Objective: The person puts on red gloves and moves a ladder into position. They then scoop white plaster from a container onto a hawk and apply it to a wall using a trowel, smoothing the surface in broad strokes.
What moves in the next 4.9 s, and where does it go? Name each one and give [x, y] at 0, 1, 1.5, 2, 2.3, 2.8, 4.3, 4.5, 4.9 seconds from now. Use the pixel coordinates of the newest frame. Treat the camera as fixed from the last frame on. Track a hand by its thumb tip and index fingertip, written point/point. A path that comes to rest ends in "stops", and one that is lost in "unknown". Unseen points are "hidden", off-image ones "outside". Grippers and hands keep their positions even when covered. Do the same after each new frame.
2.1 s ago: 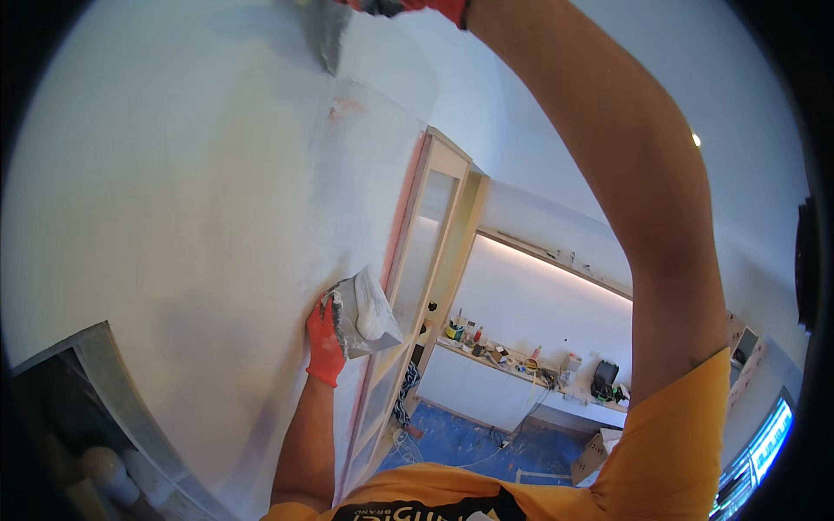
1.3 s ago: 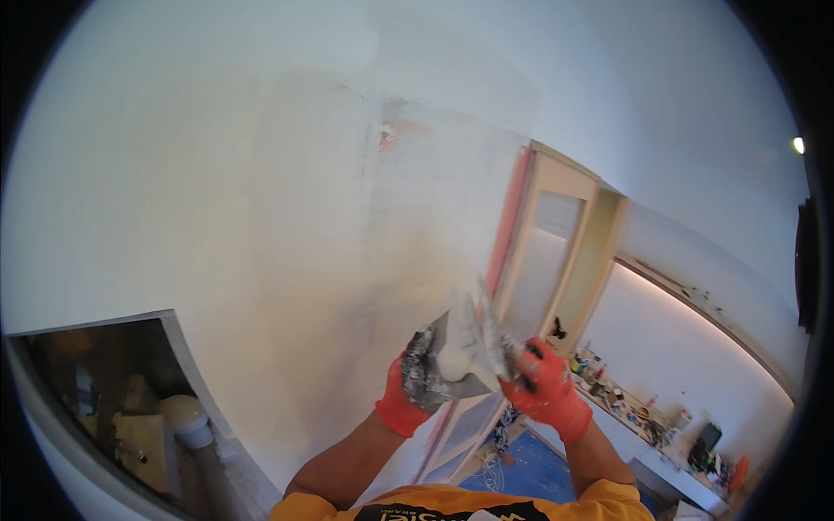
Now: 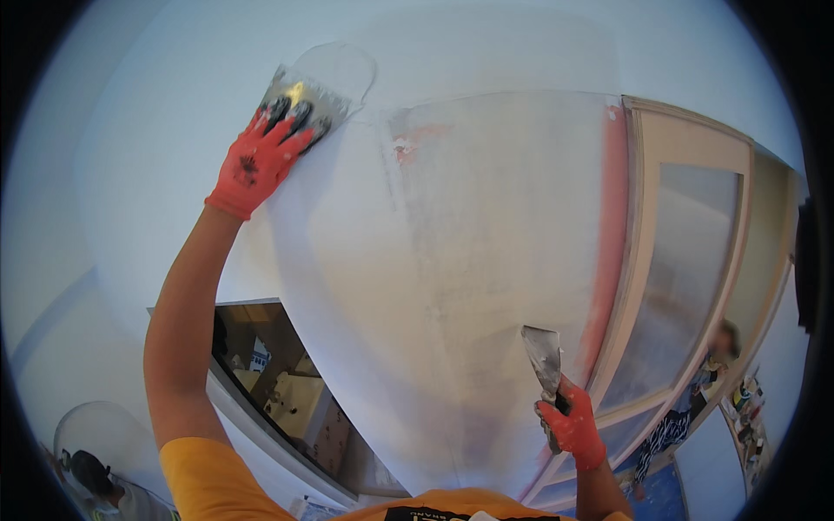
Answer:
metal putty knife with handle: [545, 362] [532, 364] [529, 363] [533, 368] [538, 367] [536, 375] [526, 356] [516, 359] [511, 364]
rectangular metal plastering blade: [308, 100] [327, 141] [288, 73] [344, 81] [353, 151] [384, 318] [350, 67] [369, 113] [400, 230]
left hand: [286, 151]/[310, 129] [347, 177]/[359, 153] [304, 114]/[310, 82] [350, 112]/[365, 88] [363, 193]/[379, 167] [388, 356]/[393, 330] [357, 106]/[361, 76] [389, 159]/[392, 127] [424, 277]/[435, 250]
right hand: [541, 408]/[543, 374] [531, 406]/[529, 395] [528, 408]/[525, 392] [530, 408]/[527, 401] [533, 405]/[532, 405] [532, 419]/[530, 409] [533, 403]/[533, 385] [526, 409]/[525, 389] [524, 416]/[521, 399]

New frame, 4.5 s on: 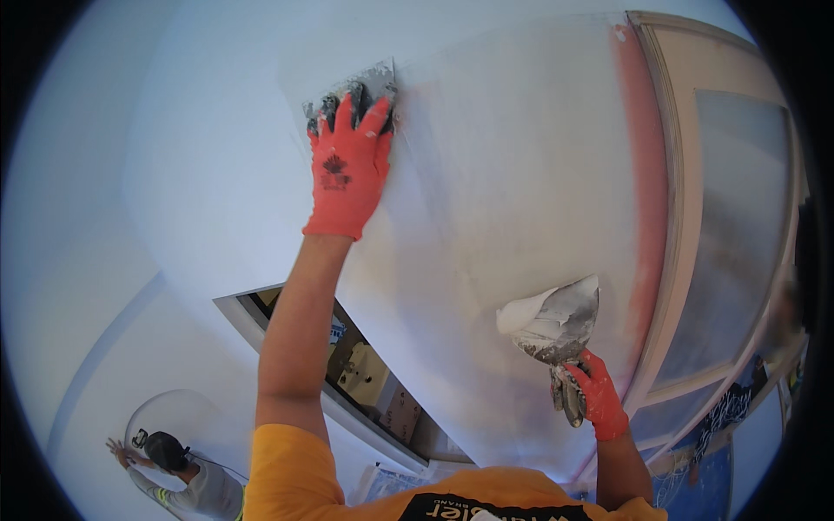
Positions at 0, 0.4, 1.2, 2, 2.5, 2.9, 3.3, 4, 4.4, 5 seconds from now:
metal putty knife with handle: [558, 326] [556, 330] [529, 352] [562, 337] [562, 342] [556, 345] [555, 344] [628, 335] [554, 332] [553, 331]
rectangular metal plastering blade: [352, 96] [411, 201] [443, 350] [264, 7] [332, 90] [369, 149] [406, 246] [442, 308] [296, 29] [358, 184]
left hand: [381, 134]/[379, 103] [441, 245]/[450, 216] [399, 375]/[416, 362] [289, 40]/[286, 8] [354, 117]/[358, 87] [389, 190]/[401, 154] [420, 286]/[437, 253] [411, 334]/[444, 313] [305, 53]/[314, 25] [377, 221]/[388, 189]
right hand: [566, 381]/[566, 359] [567, 388]/[565, 369] [559, 400]/[550, 370] [581, 392]/[570, 379] [567, 415]/[571, 383] [565, 418]/[567, 384] [567, 405]/[568, 374] [642, 369]/[605, 364] [572, 382]/[569, 369] [585, 356]/[561, 372]

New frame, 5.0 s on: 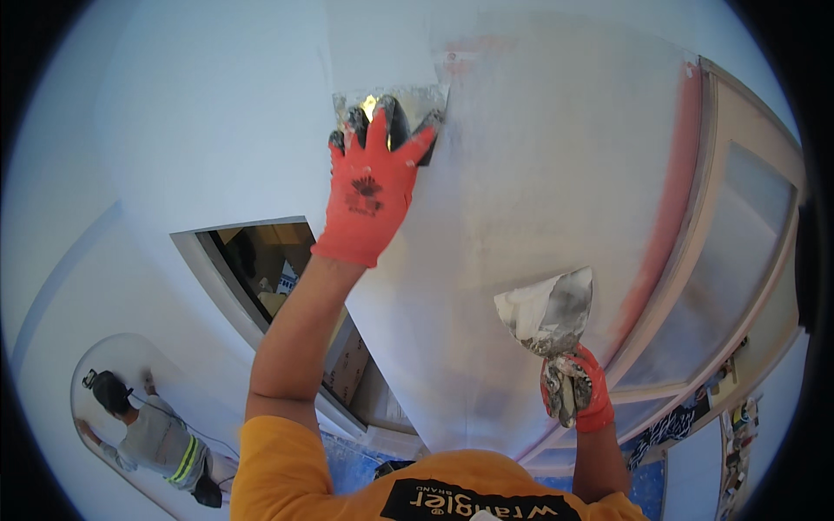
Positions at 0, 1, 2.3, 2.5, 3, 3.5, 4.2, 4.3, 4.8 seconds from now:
metal putty knife with handle: [549, 315] [550, 329] [493, 110] [512, 255] [498, 364] [531, 410] [612, 349] [592, 349] [578, 360]
rectangular metal plastering blade: [392, 117] [434, 329] [384, 341] [365, 335] [395, 359] [424, 324] outside outside [370, 2]
left hand: [405, 162]/[425, 131] [439, 362]/[455, 344] [354, 317]/[380, 302] [347, 319]/[361, 303] [379, 334]/[403, 337] [391, 363]/[422, 343] [343, 10]/outside outside [383, 45]/[400, 11]
right hand: [577, 345]/[551, 357] [573, 362]/[559, 362] [519, 150]/[510, 106] [508, 312]/[515, 278] [491, 411]/[504, 379] [520, 451]/[519, 434] [622, 402]/[607, 383] [608, 393]/[592, 380] [595, 393]/[581, 388]

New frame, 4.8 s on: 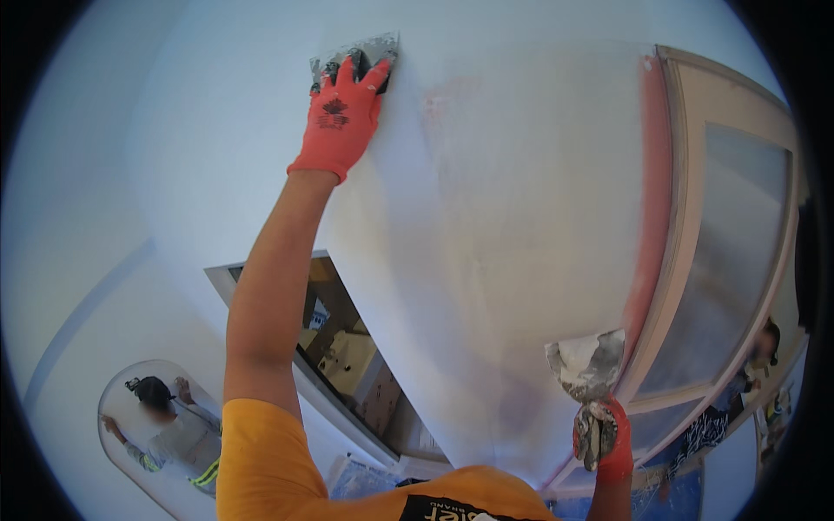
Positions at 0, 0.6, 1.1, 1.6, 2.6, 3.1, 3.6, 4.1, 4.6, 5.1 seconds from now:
metal putty knife with handle: [588, 369] [584, 374] [586, 378] [584, 386] [562, 448] outside [610, 513] [599, 442] [597, 407] [580, 392]
rectangular metal plastering blade: [356, 60] [432, 226] [454, 330] [458, 423] [441, 399] [436, 382] [458, 380] [500, 377] [554, 400] [552, 384]
left hand: [372, 97]/[382, 65] [451, 265]/[464, 241] [468, 359]/[479, 343] [458, 440]/[467, 424] [437, 387]/[450, 372] [427, 366]/[445, 351] [451, 365]/[473, 349] [478, 387]/[457, 361] [510, 409]/[524, 386] [539, 384]/[549, 363]
right hand: [606, 400]/[592, 397] [607, 397]/[591, 399] [610, 399]/[597, 395] [603, 421]/[597, 410] [567, 474]/[567, 454] outside outside [595, 484]/[599, 473] [577, 458]/[580, 443] [582, 439]/[590, 407]

